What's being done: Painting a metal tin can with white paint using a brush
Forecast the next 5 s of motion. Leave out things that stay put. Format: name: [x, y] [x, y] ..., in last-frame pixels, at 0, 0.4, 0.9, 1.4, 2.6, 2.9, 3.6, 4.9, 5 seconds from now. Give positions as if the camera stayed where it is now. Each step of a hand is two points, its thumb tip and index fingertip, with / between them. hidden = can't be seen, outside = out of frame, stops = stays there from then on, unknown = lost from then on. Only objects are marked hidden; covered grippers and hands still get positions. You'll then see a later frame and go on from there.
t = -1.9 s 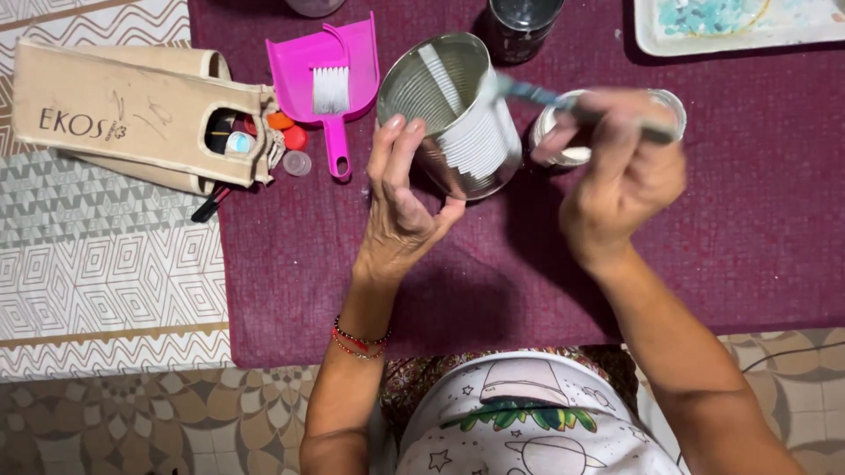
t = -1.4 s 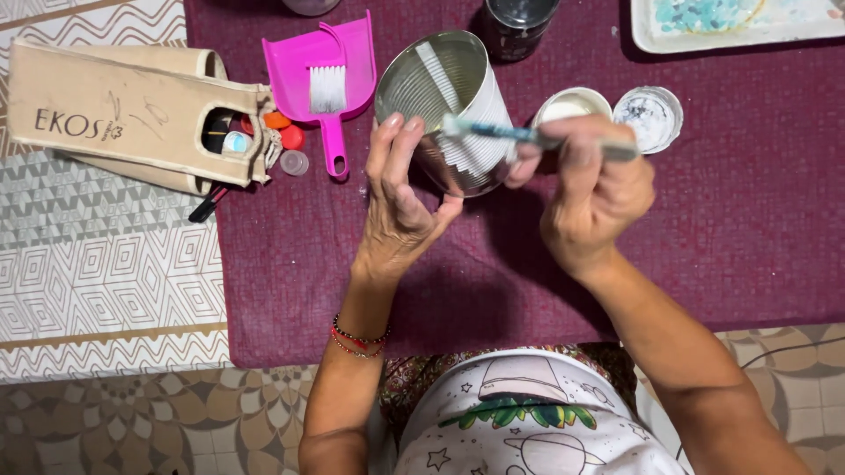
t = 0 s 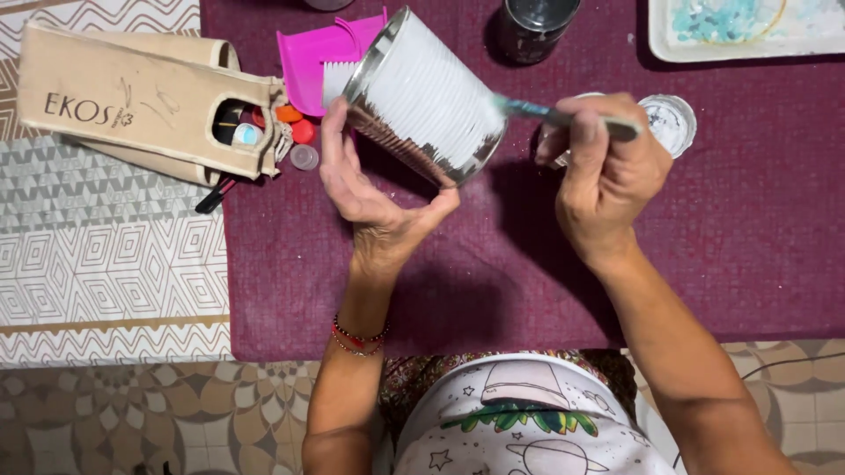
ribbed metal tin can: [424, 98] [409, 94] [416, 96] [423, 98] [422, 98] [431, 105] [421, 97] [489, 134] [488, 137]
paintbrush with blue-stained handle: [565, 119] [477, 201] [548, 138] [583, 107] [604, 133] [621, 116] [641, 139] [673, 66] [672, 69]
left hand: [441, 165]/[322, 172] [439, 166]/[310, 167] [439, 166]/[309, 166] [445, 177]/[298, 181] [453, 182]/[289, 189] [462, 196]/[293, 199] [450, 183]/[296, 201] [486, 220]/[376, 213] [486, 223]/[384, 217]
right hand: [589, 115]/[562, 111] [501, 223]/[483, 207] [576, 129]/[550, 129] [614, 109]/[586, 103] [652, 131]/[613, 126] [680, 116]/[638, 109] [692, 151]/[650, 135] [734, 65]/[686, 62] [751, 68]/[698, 61]

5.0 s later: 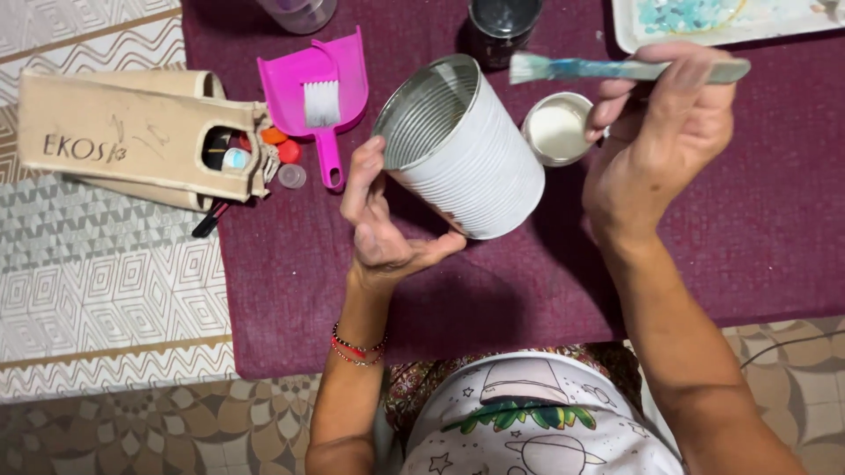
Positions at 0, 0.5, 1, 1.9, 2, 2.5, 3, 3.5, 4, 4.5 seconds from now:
ribbed metal tin can: [461, 146] [459, 143] [458, 140] [401, 132] [374, 124] [364, 128] [384, 127] [388, 127] [391, 122] [372, 115]
paintbrush with blue-stained handle: [629, 70] [579, 167] [585, 132] [606, 78] [610, 73] [505, 112] [548, 103] [561, 99] [561, 93] [666, 98]
left hand: [470, 228]/[363, 230] [460, 234]/[364, 229] [461, 220]/[386, 178] [434, 187]/[288, 184] [410, 199]/[249, 179] [418, 189]/[255, 206] [433, 192]/[268, 185] [448, 191]/[271, 177] [429, 188]/[263, 175] [420, 177]/[275, 208]
right hand: [700, 66]/[654, 60] [634, 174]/[601, 160] [634, 145]/[606, 137] [651, 88]/[644, 60] [621, 107]/[621, 75] [449, 185]/[481, 148] [444, 190]/[521, 129] [446, 193]/[531, 129] [446, 191]/[539, 115] [643, 170]/[630, 109]

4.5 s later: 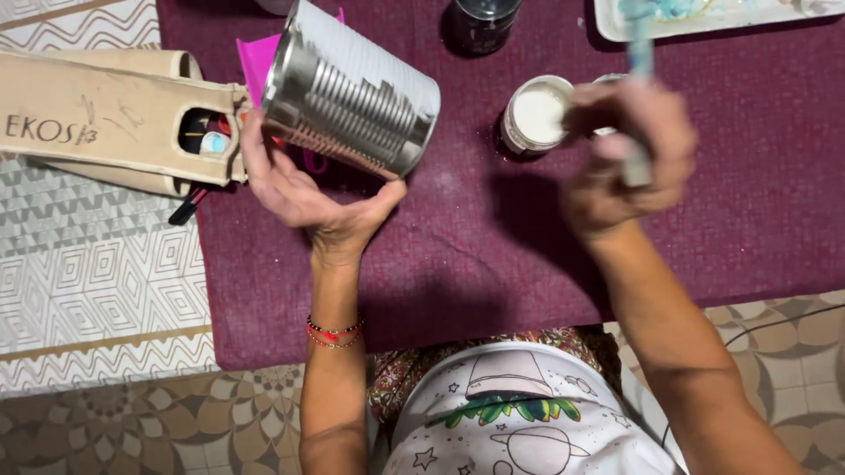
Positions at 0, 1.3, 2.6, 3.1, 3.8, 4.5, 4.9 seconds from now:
ribbed metal tin can: [351, 92] [391, 99] [403, 115] [408, 114] [406, 113] [392, 110] [376, 96]
paintbrush with blue-stained handle: [639, 73] [616, 88] [483, 19] [462, 53] outside [480, 30] [405, 155]
left hand: [401, 160]/[252, 184] [422, 165]/[295, 155] [424, 175]/[321, 149] [433, 179]/[336, 150] [427, 173]/[324, 153] [418, 167]/[320, 161] [424, 176]/[322, 160]
right hand: [619, 143]/[605, 85] [671, 76]/[628, 86] outside/[497, 3] [492, 25]/[466, 44] outside [512, 19]/[475, 23] [414, 190]/[416, 163]

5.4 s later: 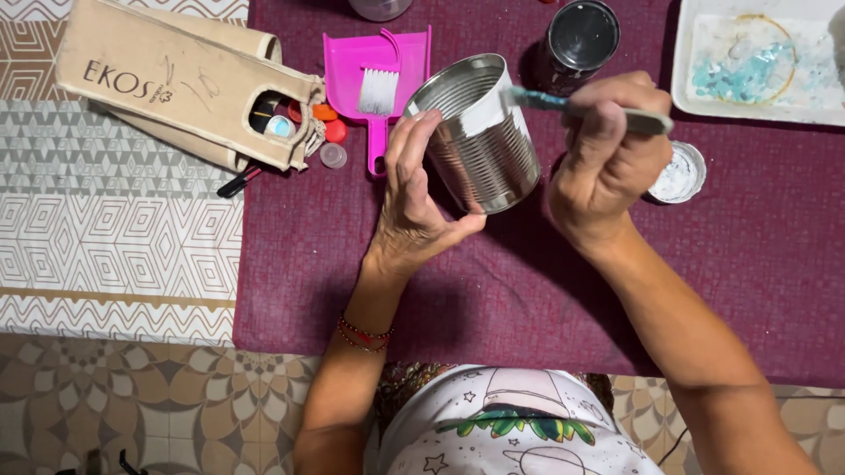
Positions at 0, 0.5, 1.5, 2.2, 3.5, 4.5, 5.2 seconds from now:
ribbed metal tin can: [475, 133] [475, 134] [469, 121] [459, 116] [454, 119] [442, 112] [436, 112]
paintbrush with blue-stained handle: [584, 110] [597, 104] [462, 205] [469, 195] [570, 103] [516, 178] [548, 145]
left hand: [480, 186]/[418, 169] [482, 188]/[422, 170] [493, 202]/[389, 157] [481, 196]/[372, 174] [471, 181]/[357, 181] [472, 180]/[339, 177] [467, 181]/[331, 181]
right hand: [608, 110]/[577, 110] [626, 104]/[592, 107] [465, 233]/[459, 212] [468, 218]/[464, 204] [591, 112]/[562, 108] [513, 205]/[524, 205] [562, 164]/[561, 164]

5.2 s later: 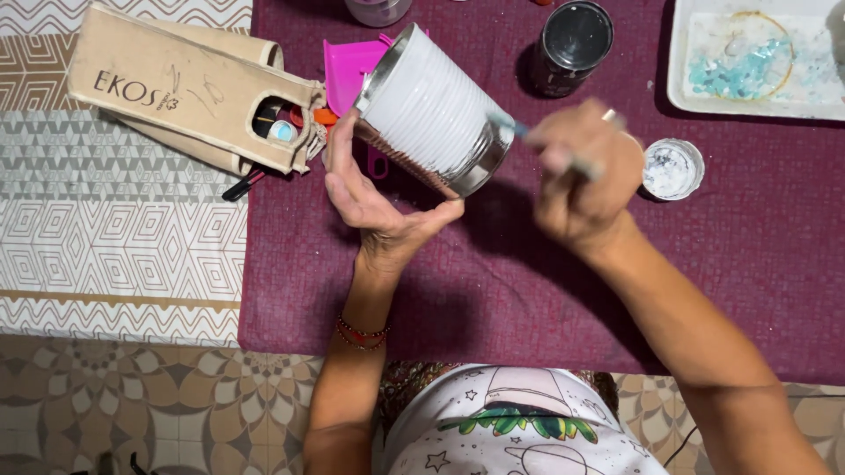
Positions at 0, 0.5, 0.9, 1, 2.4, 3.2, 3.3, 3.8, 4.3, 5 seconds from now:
ribbed metal tin can: [433, 112] [429, 110] [423, 109] [423, 109] [417, 105] [412, 104] [417, 104] [419, 107] [441, 114] [438, 124]
paintbrush with blue-stained handle: [541, 142] [541, 145] [498, 200] [475, 229] [550, 143] [507, 199] [524, 175] [500, 212] [592, 136] [611, 95]
left hand: [466, 181]/[330, 180] [461, 172]/[323, 177] [467, 175]/[314, 179] [455, 177]/[312, 179] [457, 175]/[300, 174] [459, 175]/[300, 177] [459, 177]/[304, 180] [464, 188]/[308, 181] [471, 200]/[318, 192] [467, 213]/[314, 210]
right hand: [555, 161]/[555, 161] [562, 142]/[549, 151] [487, 217]/[501, 211] [475, 256]/[475, 234] [572, 148]/[553, 152] [529, 197]/[510, 195] [547, 170]/[529, 173] [519, 210]/[502, 208] [621, 131]/[578, 137] [658, 66]/[610, 81]

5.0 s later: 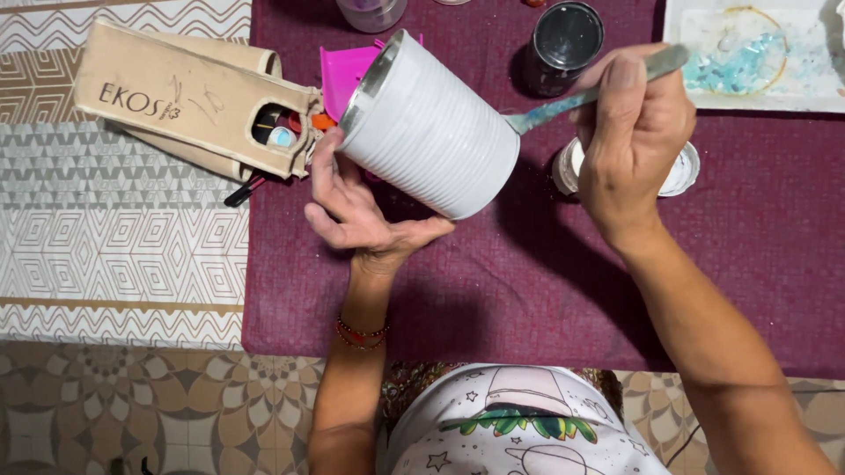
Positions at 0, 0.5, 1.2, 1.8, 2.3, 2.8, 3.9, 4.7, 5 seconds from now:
ribbed metal tin can: [428, 125] [427, 124] [441, 133] [466, 161] [471, 165] [460, 175] [449, 122] [486, 105] [489, 108]
paintbrush with blue-stained handle: [594, 92] [616, 70] [553, 70] [506, 96] [502, 98] [520, 96] [736, 77] [628, 152] [725, 125]
left hand: [460, 213]/[307, 213] [457, 213]/[305, 208] [468, 187]/[354, 179] [486, 210]/[437, 182] [488, 200]/[466, 181] [499, 263]/[407, 146] [474, 166]/[397, 112] [499, 168]/[415, 130] [500, 172]/[407, 124]
right hand: [637, 63]/[593, 79] [653, 46]/[610, 59] [518, 178]/[523, 87] [495, 246]/[467, 108] [500, 218]/[452, 106] [494, 241]/[479, 97] [655, 113]/[707, 15] [643, 145]/[633, 148] [795, 111]/[754, 118]

